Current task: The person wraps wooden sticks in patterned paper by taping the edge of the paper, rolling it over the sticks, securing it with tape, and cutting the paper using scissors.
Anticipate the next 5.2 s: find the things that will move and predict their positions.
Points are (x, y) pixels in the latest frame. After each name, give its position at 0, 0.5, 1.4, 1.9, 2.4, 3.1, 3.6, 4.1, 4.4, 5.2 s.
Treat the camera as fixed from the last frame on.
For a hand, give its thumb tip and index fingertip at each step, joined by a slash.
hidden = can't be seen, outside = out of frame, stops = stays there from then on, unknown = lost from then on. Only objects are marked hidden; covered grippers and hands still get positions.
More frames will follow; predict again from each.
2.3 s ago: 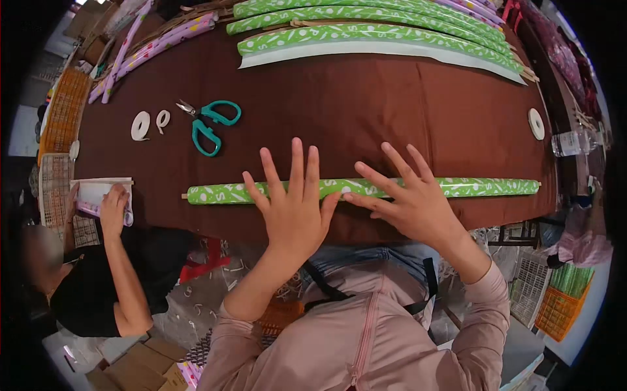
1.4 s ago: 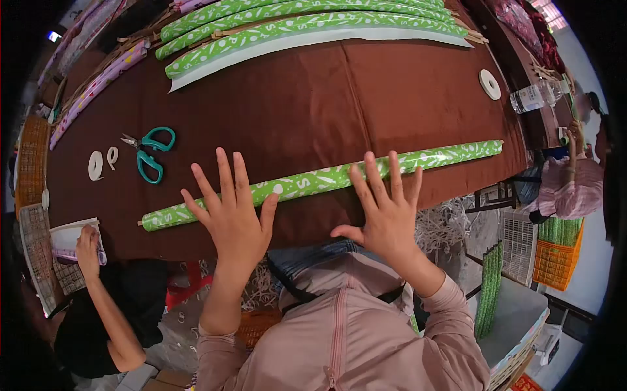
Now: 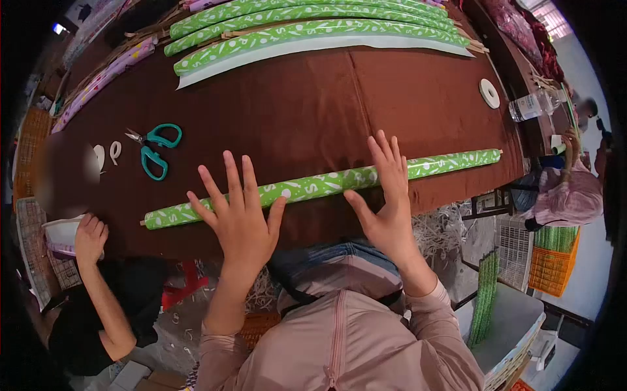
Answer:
green patterned paper-wrapped stick roll: (328, 183) (318, 185) (268, 195) (262, 196) (278, 192) (319, 184) (337, 181) (354, 178) (368, 177) (395, 169)
left hand: (278, 195)/(243, 159) (279, 198)/(246, 157) (141, 218)/(123, 200) (175, 211)/(151, 189) (151, 231)/(130, 212) (280, 191)/(246, 157) unknown
right hand: (355, 189)/(370, 140) (309, 186)/(334, 134) (312, 180)/(324, 137) (311, 179)/(324, 137) (309, 180)/(322, 136) (347, 205)/(381, 155) (378, 199)/(365, 214) (358, 175)/(346, 208) (384, 209)/(374, 225) (441, 182)/(445, 152)

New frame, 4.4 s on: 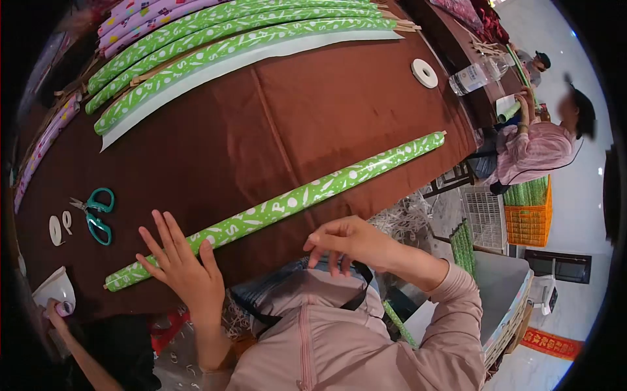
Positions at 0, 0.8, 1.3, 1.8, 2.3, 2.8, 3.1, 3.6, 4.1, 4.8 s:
green patterned paper-wrapped stick roll: (292, 201) (317, 189) (337, 180) (341, 180) (342, 181) (340, 180) (333, 182) (345, 179) (349, 176) (332, 183)
left hand: (200, 238)/(165, 214) (242, 213)/(220, 182) (329, 178)/(310, 147) (330, 187)/(314, 149) (331, 186)/(314, 147) (324, 184)/(310, 147) (325, 183)/(308, 146) (331, 189)/(317, 148) (326, 188)/(313, 145) (332, 198)/(314, 147)
right hand: (312, 234)/(308, 250) (376, 186)/(374, 154) (378, 183)/(375, 154) (387, 174)/(381, 193) (365, 166)/(353, 194) (363, 196)/(354, 200) (338, 223)/(340, 176) (354, 236)/(360, 180) (378, 216)/(387, 167) (336, 237)/(337, 179)

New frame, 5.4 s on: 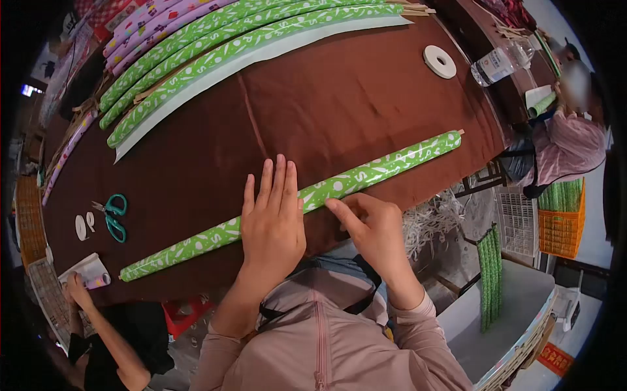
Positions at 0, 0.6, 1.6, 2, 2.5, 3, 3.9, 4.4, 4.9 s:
green patterned paper-wrapped stick roll: (309, 198) (287, 206) (309, 198) (325, 191) (349, 183) (340, 187) (226, 232) (226, 106) (219, 53)
left hand: (297, 203)/(290, 163) (298, 207)/(293, 175) (296, 206)/(293, 167) (296, 204)/(293, 166) (295, 204)/(293, 167) (297, 207)/(295, 168) (117, 276)/(103, 265) (43, 230)/(30, 218) (80, 98)/(82, 85)
right hand: (332, 204)/(342, 213) (324, 201)/(325, 216) (344, 194)/(332, 209) (363, 219)/(353, 212) (371, 225)/(390, 161) (442, 169)/(473, 130) (368, 195)/(365, 154) (380, 45)/(368, 14) (317, 14)/outside

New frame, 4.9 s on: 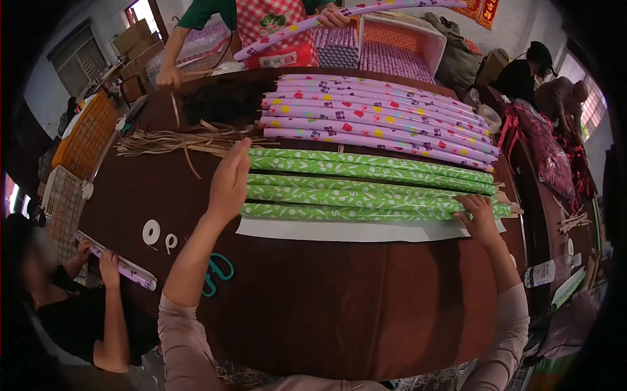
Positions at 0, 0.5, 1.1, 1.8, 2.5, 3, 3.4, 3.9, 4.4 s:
green patterned paper-wrapped stick roll: (372, 200) (361, 199) (360, 201) (353, 200) (370, 203) (392, 206) (383, 207) (367, 206) (368, 206)
left hand: (246, 158)/(249, 140) (293, 188)/(293, 168) unknown
right hand: (455, 216)/(458, 198) (438, 204)/(433, 182) (293, 211)/(297, 178) (338, 212)/(344, 187) (448, 204)/(452, 193) (485, 200)/(488, 196) (490, 205)/(494, 198) (493, 205)/(494, 200) (361, 205)/(372, 167)

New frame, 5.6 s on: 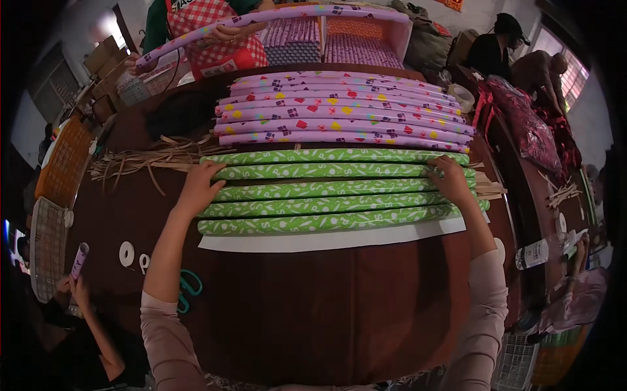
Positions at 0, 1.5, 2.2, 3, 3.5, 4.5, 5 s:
green patterned paper-wrapped stick roll: (335, 155) (345, 157) (348, 156) (332, 157) (330, 155) (349, 154) (349, 154)
left hand: (222, 182)/(225, 165) (229, 164)/(232, 153) (227, 150)/(227, 152) (210, 158)/(212, 158) (210, 162)/(215, 156) (186, 192)/(181, 185) (192, 190)/(185, 178)
right hand: (429, 174)/(429, 162) (426, 136)/(428, 142) (425, 126)/(434, 144) (423, 150)/(428, 146) (425, 145)/(434, 145) (474, 169)/(482, 164) (472, 172)/(482, 177)

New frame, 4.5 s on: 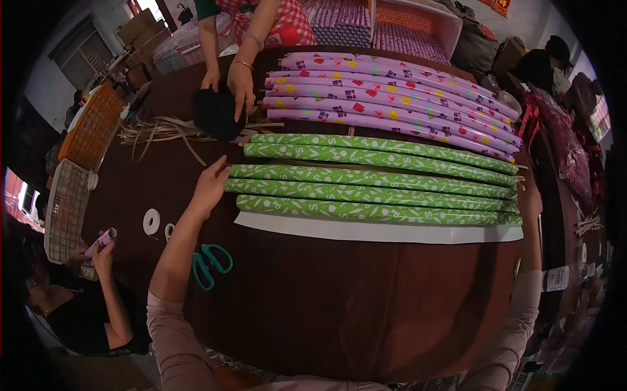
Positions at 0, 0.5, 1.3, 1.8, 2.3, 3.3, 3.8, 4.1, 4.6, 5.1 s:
green patterned paper-wrapped stick roll: (370, 195) (372, 194) (379, 196) (415, 203) stops
green patterned paper roll with loose white edge: (374, 212) (374, 212) (374, 212) (393, 214) (394, 213) (380, 275) (275, 98) (177, 119) (374, 340) (373, 328)
left hand: (226, 163)/(221, 155) (233, 162)/(226, 149) (220, 191)/(219, 173) (282, 216)/(287, 201) (284, 220)/(295, 202) (187, 305)/(117, 253) unknown
right hand: (517, 182)/(524, 177) (514, 184)/(522, 191) (528, 209)/(529, 210) (488, 228)/(492, 213) (491, 227)/(494, 212) outside outside outside outside (441, 375)/(447, 372)

